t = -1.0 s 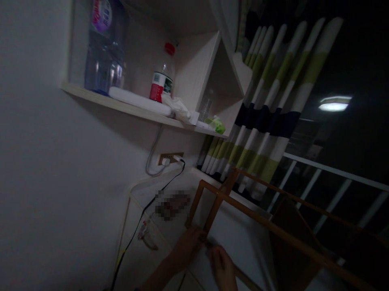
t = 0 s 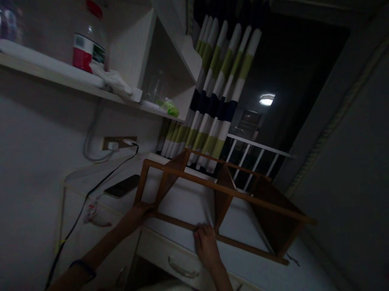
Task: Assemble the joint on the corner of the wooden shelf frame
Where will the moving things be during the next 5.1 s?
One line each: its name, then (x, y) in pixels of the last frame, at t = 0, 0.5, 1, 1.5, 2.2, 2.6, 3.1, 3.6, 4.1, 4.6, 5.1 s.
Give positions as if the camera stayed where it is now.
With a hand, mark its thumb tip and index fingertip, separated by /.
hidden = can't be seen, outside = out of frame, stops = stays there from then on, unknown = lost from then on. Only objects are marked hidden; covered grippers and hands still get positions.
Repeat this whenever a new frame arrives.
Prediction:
wooden shelf frame: (223, 194) (225, 196) (228, 198) (230, 203) stops
left hand: (152, 213)/(156, 208) (149, 221)/(153, 214) (148, 226)/(151, 219) (132, 240)/(149, 224) (134, 237)/(139, 235) (137, 228)/(141, 234) (138, 232)/(144, 239) (137, 232)/(144, 237) (137, 227)/(141, 239) stops
right hand: (199, 234)/(194, 235) (201, 240)/(196, 241) (203, 242)/(198, 245) (191, 251)/(186, 247) (147, 242)/(140, 240) (149, 244)/(141, 241) (150, 245)/(143, 240) (150, 244)/(141, 240) (149, 242)/(140, 239) (147, 238)/(145, 243) (150, 238)/(145, 244)

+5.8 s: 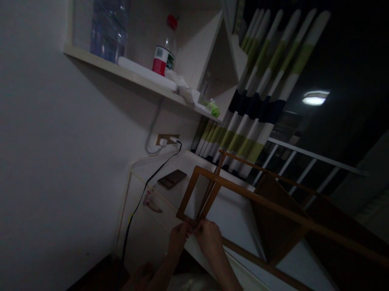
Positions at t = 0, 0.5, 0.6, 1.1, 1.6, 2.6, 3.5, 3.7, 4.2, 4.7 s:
left hand: (189, 219)/(190, 232) (189, 216)/(192, 230) (189, 215)/(191, 230) (189, 217)/(191, 228) (182, 226)/(183, 220) (184, 209)/(174, 198) (188, 204)/(188, 207) stops
right hand: (200, 230)/(196, 231) (201, 229)/(197, 226) (202, 229)/(197, 228) (195, 226)/(189, 220) (188, 231)/(184, 223) (188, 239)/(186, 233) (200, 243)/(192, 235) (202, 241)/(194, 234) (202, 235)/(197, 230) (189, 236)/(185, 230)

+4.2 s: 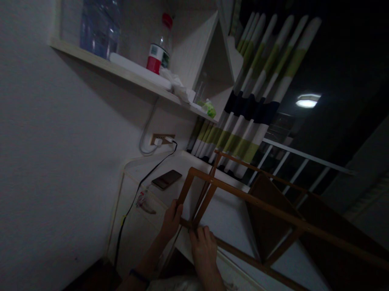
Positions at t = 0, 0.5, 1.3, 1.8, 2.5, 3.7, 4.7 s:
right hand: (196, 237)/(191, 232) (182, 238)/(179, 231) (188, 242)/(184, 236) (195, 244)/(188, 236) (189, 238)/(184, 229) (197, 245)/(188, 230) (186, 242)/(181, 233)

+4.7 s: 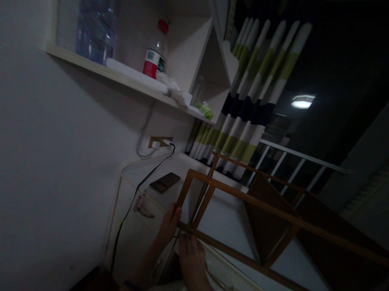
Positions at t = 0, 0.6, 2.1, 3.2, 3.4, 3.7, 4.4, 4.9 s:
right hand: (185, 245)/(180, 236) (187, 251)/(183, 239) (189, 246)/(182, 234) (197, 247)/(190, 239) (198, 246)/(189, 237) (197, 249)/(189, 236) (192, 238)/(188, 238) (179, 241)/(183, 232)

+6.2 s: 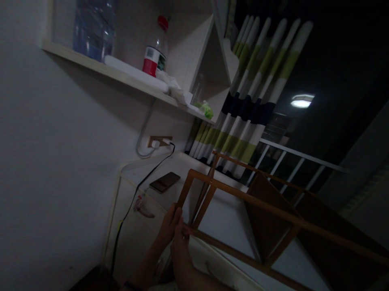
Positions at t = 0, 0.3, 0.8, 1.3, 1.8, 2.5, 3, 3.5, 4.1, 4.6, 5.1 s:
small metal hex key: hidden hidden hidden (178, 235) (179, 236) (181, 237) (188, 234) (189, 237) hidden hidden (182, 239)
right hand: (187, 236)/(185, 236) (184, 239)/(183, 227) (173, 246)/(177, 234) (169, 255)/(172, 246) (171, 260)/(161, 253) (184, 247)/(178, 240) (194, 241)/(189, 234) (193, 244)/(191, 241) (194, 242)/(191, 240) (192, 247)/(185, 233) (193, 249)/(185, 237)

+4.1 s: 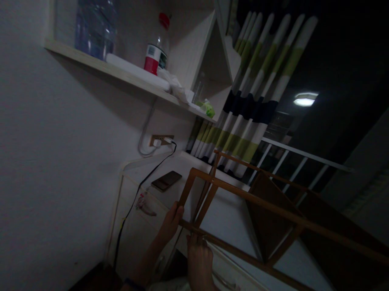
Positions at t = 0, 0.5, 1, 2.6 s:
right hand: (196, 241)/(193, 239) (194, 245)/(186, 231) (194, 247)/(186, 235) (188, 232)/(185, 235)

